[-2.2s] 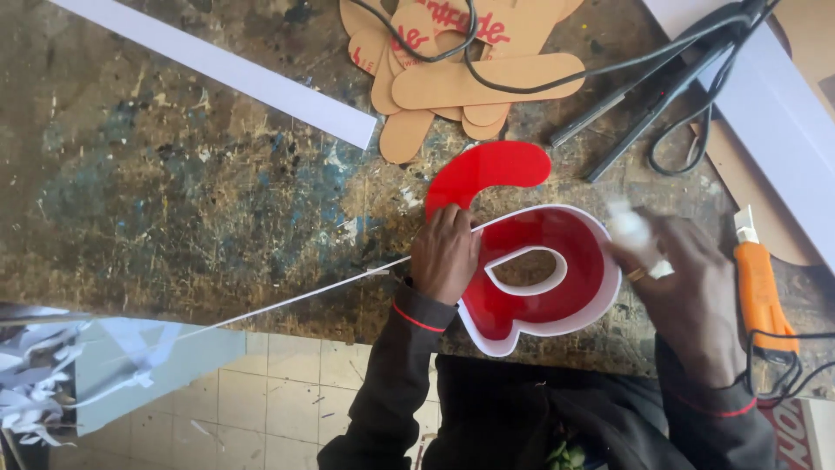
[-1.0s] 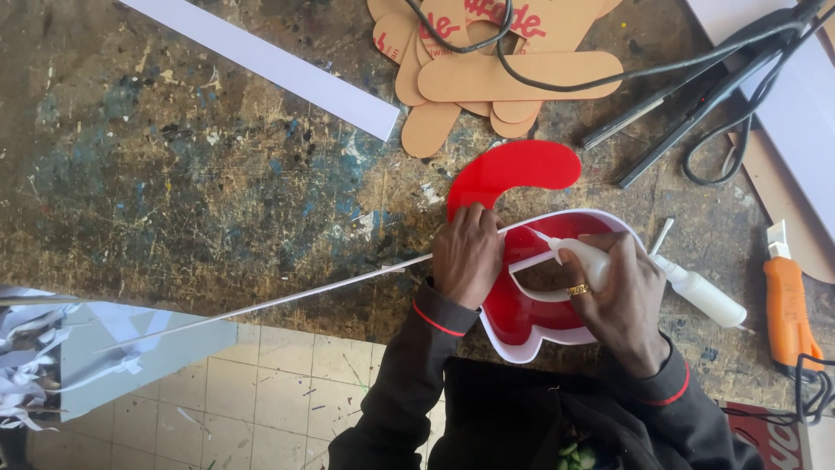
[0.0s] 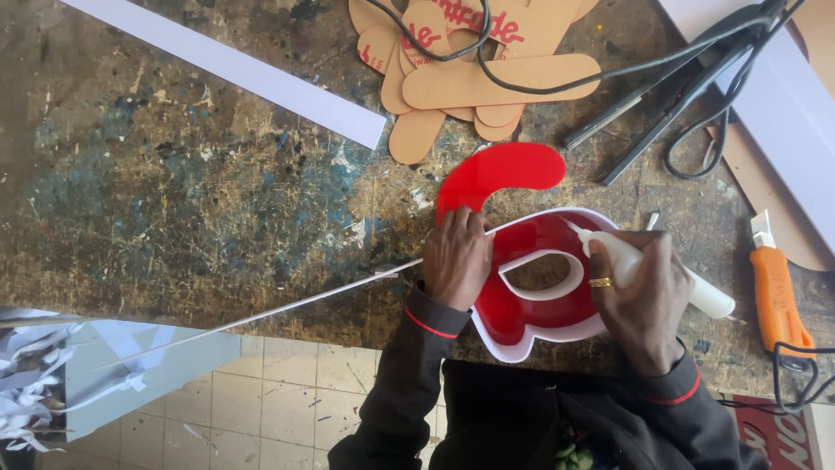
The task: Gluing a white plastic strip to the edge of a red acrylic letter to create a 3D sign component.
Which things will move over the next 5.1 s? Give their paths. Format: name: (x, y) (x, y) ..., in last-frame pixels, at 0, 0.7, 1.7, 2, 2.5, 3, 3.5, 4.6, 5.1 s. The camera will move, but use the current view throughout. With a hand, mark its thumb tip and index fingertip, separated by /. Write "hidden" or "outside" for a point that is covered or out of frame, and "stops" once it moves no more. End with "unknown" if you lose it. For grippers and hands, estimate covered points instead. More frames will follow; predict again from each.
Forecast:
small glue bottle with pointed nozzle: (618, 257) (698, 251) (703, 210) stops
white spray bottle with long thin spout: (706, 295) (706, 295) (693, 308) (625, 296) (609, 285) (641, 288) (608, 284) (727, 292) (728, 278)
right hand: (593, 247)/(627, 246) (693, 245)/(718, 240) (675, 297)/(658, 291) (598, 275)/(592, 261) (588, 271)/(585, 268) (642, 273)/(623, 279) (584, 275)/(590, 272) (699, 289)/(729, 275) (695, 276)/(715, 255)

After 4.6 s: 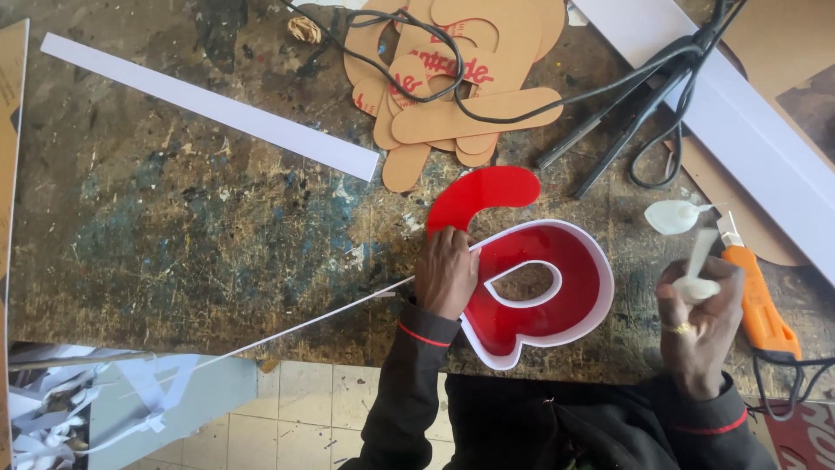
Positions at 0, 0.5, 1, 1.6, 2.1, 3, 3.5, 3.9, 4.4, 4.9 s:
red acrylic letter: (511, 252) (511, 253) (512, 253) (511, 254) (504, 246) (483, 209) (480, 211) (472, 217) (472, 223) (467, 221)
long bendy white plastic edging strip: (397, 285) (397, 285) (397, 284) (400, 282) (400, 279) (400, 257) (399, 259) (391, 263) (391, 278) (391, 278)
left hand: (476, 250)/(466, 247) (476, 250)/(464, 248) (477, 250)/(467, 247) (481, 252)/(469, 248) (463, 234)/(465, 249) (461, 237)/(468, 244) (458, 229)/(465, 238) (453, 238)/(451, 251) (446, 256)/(451, 261) (443, 257)/(450, 263)
right hand: (664, 286)/(695, 273) (667, 277)/(682, 256) (644, 335)/(654, 337) (537, 227)/(538, 221) (534, 225)/(522, 219) (529, 219)/(517, 208) (520, 221)/(508, 221) (516, 228)/(508, 221) (523, 230)/(507, 222) (494, 230)/(488, 227)

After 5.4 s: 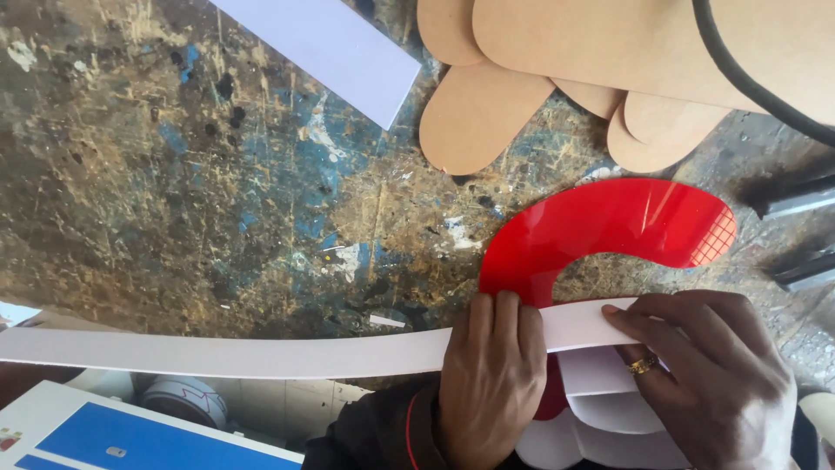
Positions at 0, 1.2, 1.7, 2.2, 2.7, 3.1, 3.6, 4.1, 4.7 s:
small glue bottle with pointed nozzle: outside outside outside outside outside outside outside outside (669, 384)
red acrylic letter: (561, 264) (565, 264) (565, 262) (565, 269) (656, 380) (618, 317) (618, 312) (621, 312) (614, 308)
long bendy white plastic edging strip: (414, 352) (419, 354) (419, 355) (416, 358) (437, 414) (410, 359) (407, 359) (410, 342) (409, 329)
left hand: (511, 315)/(522, 345) (516, 316)/(525, 351) (515, 317)/(526, 348) (517, 310)/(530, 347) (532, 319)/(535, 330) (536, 308)/(528, 312) (541, 303)/(524, 311) (543, 298)/(527, 297) (531, 291)/(518, 291)
right hand: (657, 312)/(612, 312) (635, 313)/(613, 314) (643, 310)/(611, 312) (642, 317)/(612, 316) outside outside outside outside (655, 422)/(698, 393)

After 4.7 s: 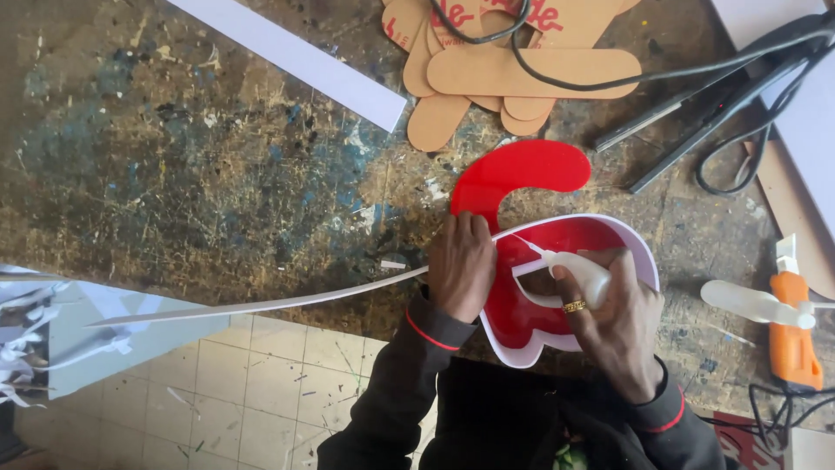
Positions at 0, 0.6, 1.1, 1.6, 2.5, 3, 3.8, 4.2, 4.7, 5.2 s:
small glue bottle with pointed nozzle: (581, 275) (576, 276) (583, 273) (595, 269) (589, 271) (574, 270) (592, 281) (684, 235) (719, 207) (719, 207)
red acrylic letter: (541, 243) (542, 242) (541, 241) (538, 242) (537, 242) (540, 238) (525, 231) (541, 240) (540, 241) (560, 240)
long bendy white plastic edging strip: (403, 277) (403, 276) (402, 275) (402, 276) (401, 275) (406, 274) (407, 263) (410, 273) (406, 280) (425, 298)
left hand: (486, 242)/(475, 239) (486, 245)/(477, 241) (487, 243)/(477, 238) (476, 236)/(478, 240) (485, 244)/(474, 237) (475, 230)/(478, 245) (470, 231)/(480, 243) (472, 232)/(481, 242) (472, 240)/(477, 234) (497, 244)/(486, 239)
right hand: (557, 271)/(586, 257) (553, 272)/(582, 256) (560, 272)/(591, 255) (573, 268)/(610, 257) (562, 268)/(596, 255) (554, 268)/(587, 258) (567, 274)/(599, 268) (670, 252)/(709, 251) (695, 267)/(792, 229) (686, 263)/(689, 245)

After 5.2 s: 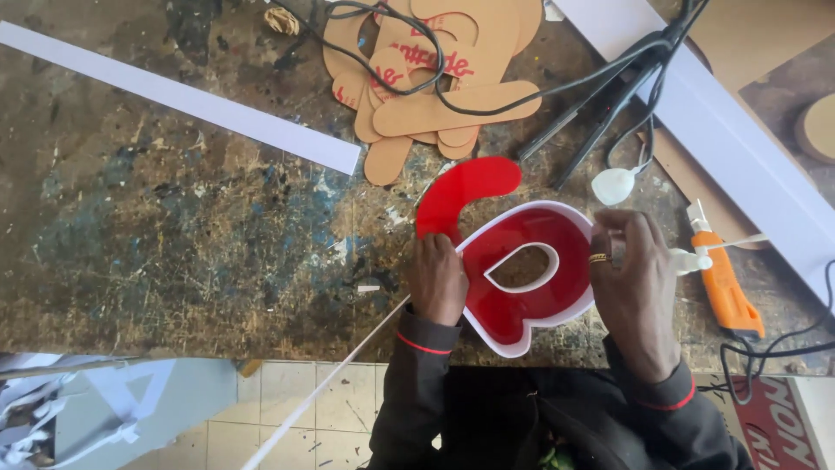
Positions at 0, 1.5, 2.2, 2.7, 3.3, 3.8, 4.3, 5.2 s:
black corded hair straightener: (605, 98) (605, 98) (602, 105) (581, 121) (533, 105) (542, 198) (511, 195) (478, 162)
red acrylic letter: (502, 239) (504, 238) (508, 238) (500, 240) (494, 246) (483, 234) (479, 228) (502, 241)
left hand: (458, 256)/(446, 253) (457, 259)/(450, 253) (462, 257)/(451, 253) (443, 258)/(448, 253) (442, 251)/(446, 258) (440, 245)/(448, 255) (437, 248)/(448, 257) (445, 246)/(447, 248)
right hand: (596, 233)/(596, 218) (617, 199)/(644, 196) (631, 78)/(637, 112) (602, 71)/(567, 89) (545, 32)/(529, 75) (601, 135)/(585, 123) (563, 260)/(562, 185) (524, 132)/(471, 138)

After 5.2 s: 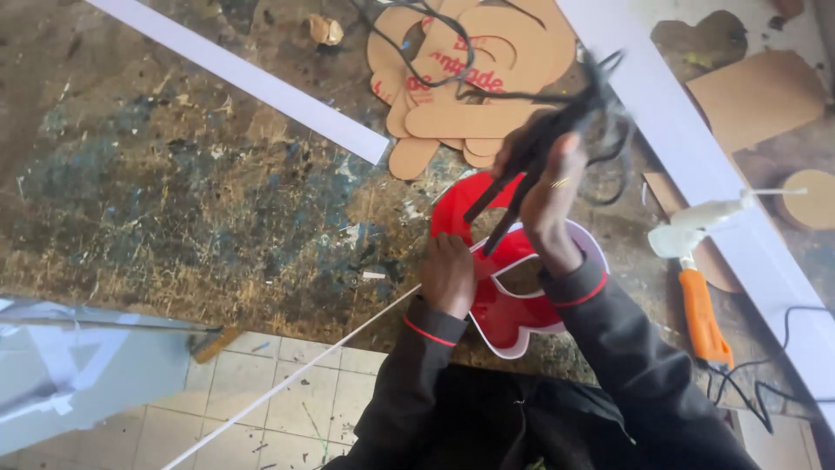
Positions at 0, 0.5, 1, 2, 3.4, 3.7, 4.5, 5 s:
black corded hair straightener: (535, 157) (487, 187) (518, 130) (560, 51) (501, 92) (454, 132) (453, 177) (467, 182)
red acrylic letter: (509, 251) (505, 251) (505, 251) (507, 248) (498, 241) (492, 247) (493, 231) (498, 239)
right hand: (578, 138)/(517, 141) (517, 174)/(470, 176) (486, 22)/(483, 49) (534, 31)/outside (512, 44)/(510, 82) (487, 104)/(485, 114) (509, 200)/(506, 188) (538, 226)/(502, 185)

